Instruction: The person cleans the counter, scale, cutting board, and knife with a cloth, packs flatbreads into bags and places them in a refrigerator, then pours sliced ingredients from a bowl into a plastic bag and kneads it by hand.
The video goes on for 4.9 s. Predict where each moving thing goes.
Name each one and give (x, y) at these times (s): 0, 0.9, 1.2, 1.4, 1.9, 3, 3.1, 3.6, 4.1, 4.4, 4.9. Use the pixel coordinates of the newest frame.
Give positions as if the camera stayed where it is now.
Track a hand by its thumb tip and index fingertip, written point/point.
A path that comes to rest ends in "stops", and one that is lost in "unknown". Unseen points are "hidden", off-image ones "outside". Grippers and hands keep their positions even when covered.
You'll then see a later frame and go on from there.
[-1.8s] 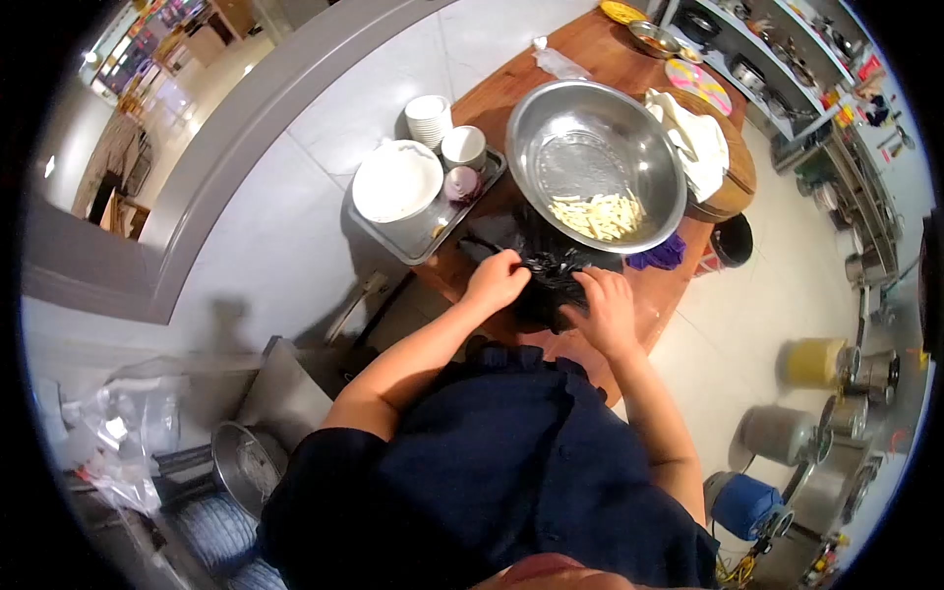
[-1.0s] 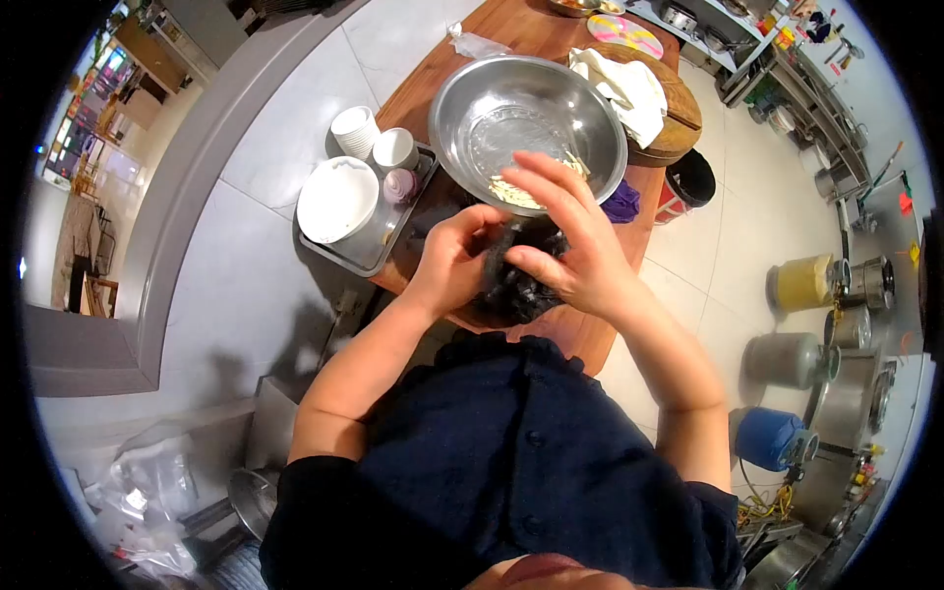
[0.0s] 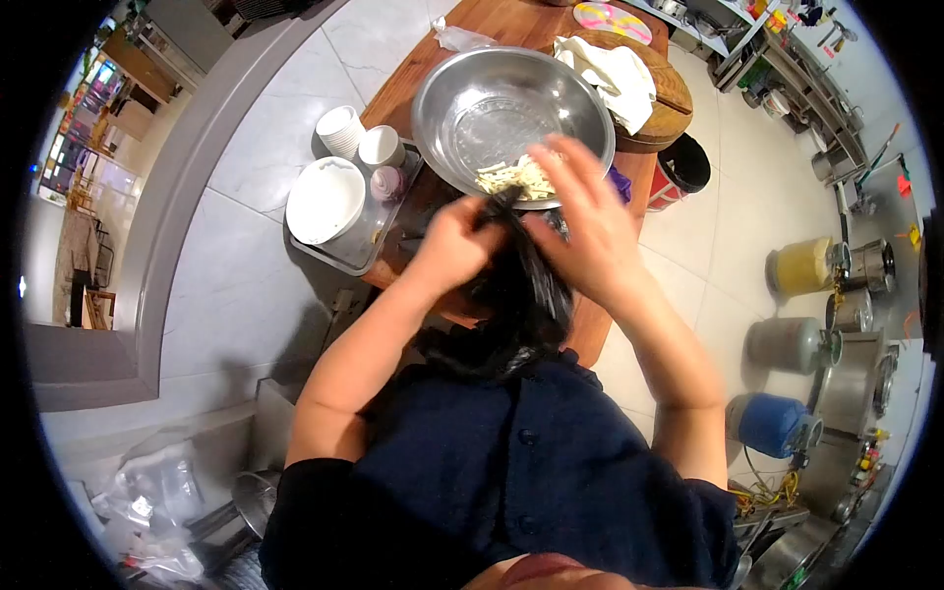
black plastic bag: (513, 288) (513, 283) (506, 243) (533, 212) (503, 217) (448, 238) (452, 237) (482, 243) (473, 231) (465, 253) (444, 260)
large stainless steel bowl: (512, 127) (512, 127) (512, 127) (512, 127) (512, 127) (512, 127) (512, 127) (512, 127) (505, 121) (517, 96) (525, 120)
pile of pale sliced food strips: (524, 177) (524, 177) (524, 177) (524, 177) (524, 177) (524, 177) (524, 177) (524, 177) (524, 171) (545, 144) (561, 189)
left hand: (492, 225)/(488, 193) (502, 262)/(486, 198) (439, 171)/(450, 159) (441, 179)/(455, 174) (404, 219)/(411, 208) (461, 310)/(469, 294) (473, 289)/(478, 276) (463, 224)/(459, 214) (438, 249)/(439, 204) (429, 204)/(419, 168) (446, 293)/(446, 291)
right hand: (549, 216)/(550, 155) (578, 267)/(562, 241) (559, 320)/(544, 300) (585, 315)/(578, 301) (566, 315)/(557, 300) (518, 265)/(505, 240) (518, 269)/(513, 250) (596, 205)/(598, 199) (564, 178)/(561, 184) (593, 173)/(588, 172) (610, 229)/(613, 224)

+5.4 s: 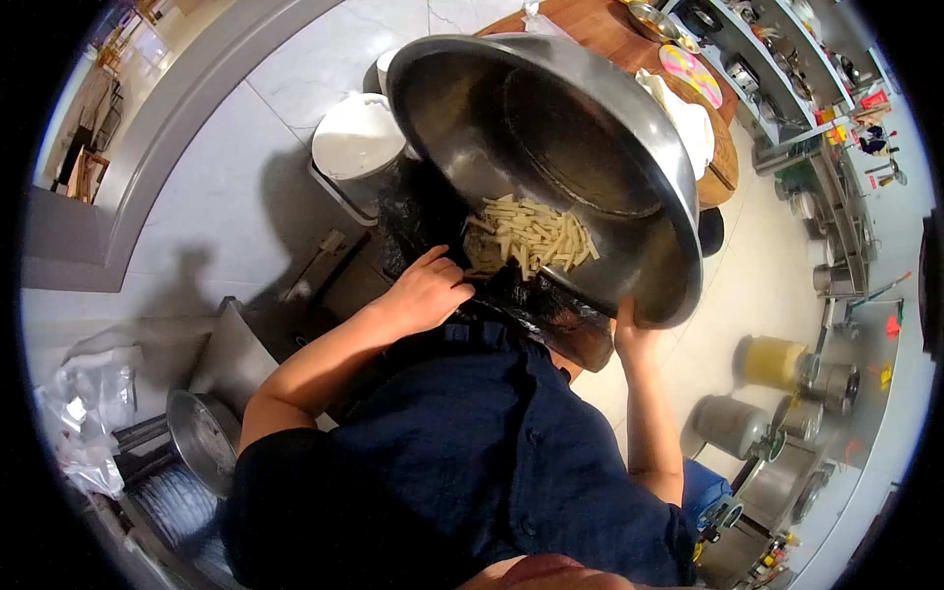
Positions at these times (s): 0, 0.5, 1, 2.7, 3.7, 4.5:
black plastic bag: (484, 283) (493, 236) (477, 223) (454, 162) (521, 179) (516, 247)
large stainless steel bowl: (549, 174) (576, 132) outside hidden hidden outside
pile of pale sliced food strips: (528, 236) (502, 242) (502, 242) (502, 242) hidden hidden
left hand: (460, 298)/(463, 294) (465, 279)/(472, 273) (432, 255)/(437, 250) (378, 256)/(359, 215) (525, 289)/(547, 250) (509, 266)/(515, 224)
right hand: (629, 295)/(633, 285) (667, 263)/(692, 235) (668, 146)/(669, 141) (476, 43)/(500, 20) (594, 274)/(602, 258) (566, 238)/(569, 215)

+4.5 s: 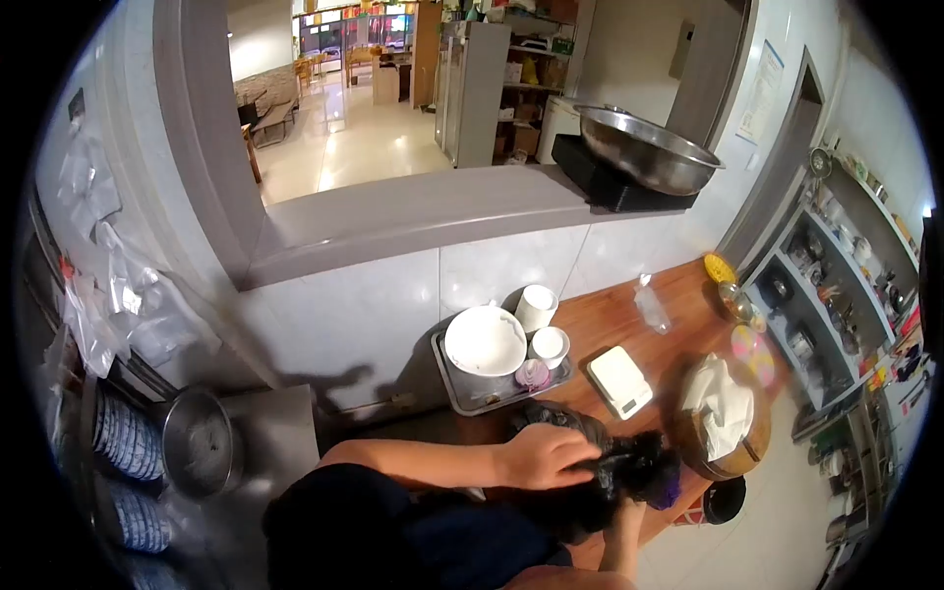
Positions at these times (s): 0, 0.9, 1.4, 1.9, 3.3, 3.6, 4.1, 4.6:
black plastic bag: (593, 472) (583, 462) (581, 455) (571, 455) (584, 472) (595, 476) (584, 465) (578, 464)
left hand: (588, 481)/(603, 457) (575, 497)/(610, 458) (524, 495)/(551, 467) (527, 491)/(540, 468) (545, 502)/(568, 486) (548, 488)/(563, 473) (558, 476)/(572, 451) (575, 480)/(585, 456)
right hand: (618, 479)/(625, 464) (585, 501)/(600, 488) (558, 499)/(580, 475) (557, 497)/(582, 478) (565, 495)/(564, 499) (585, 521)/(616, 492) (575, 502)/(597, 472) (567, 501)/(579, 477)

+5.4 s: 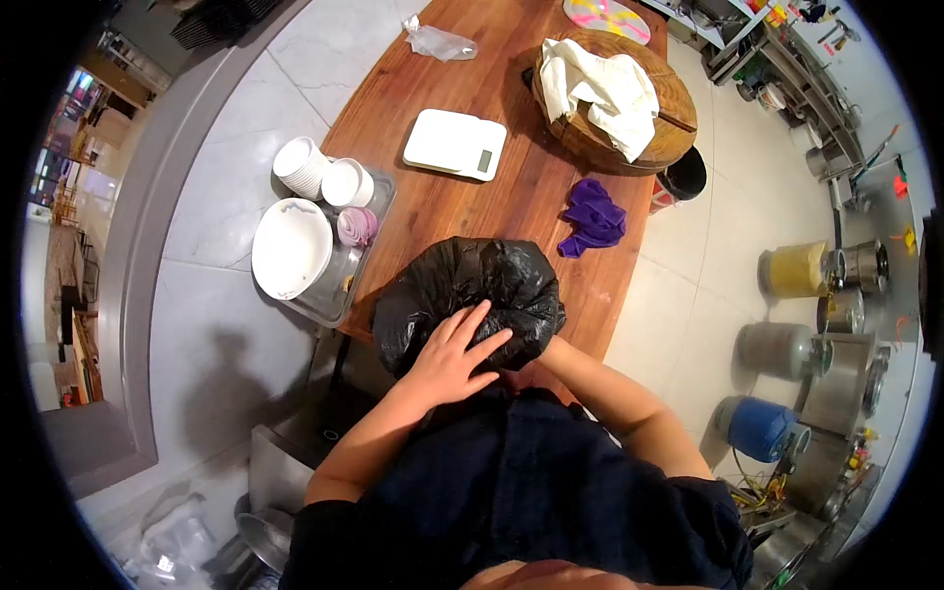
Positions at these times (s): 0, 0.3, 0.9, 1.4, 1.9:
left hand: (490, 367)/(501, 325) (467, 316)/(462, 314) (464, 345)/(465, 310) (451, 313)/(454, 297) (469, 321)/(461, 317)
right hand: (480, 342)/(468, 315) (512, 337)/(515, 305) (478, 319)/(492, 314) (481, 258)/(489, 222) (489, 266)/(489, 243)

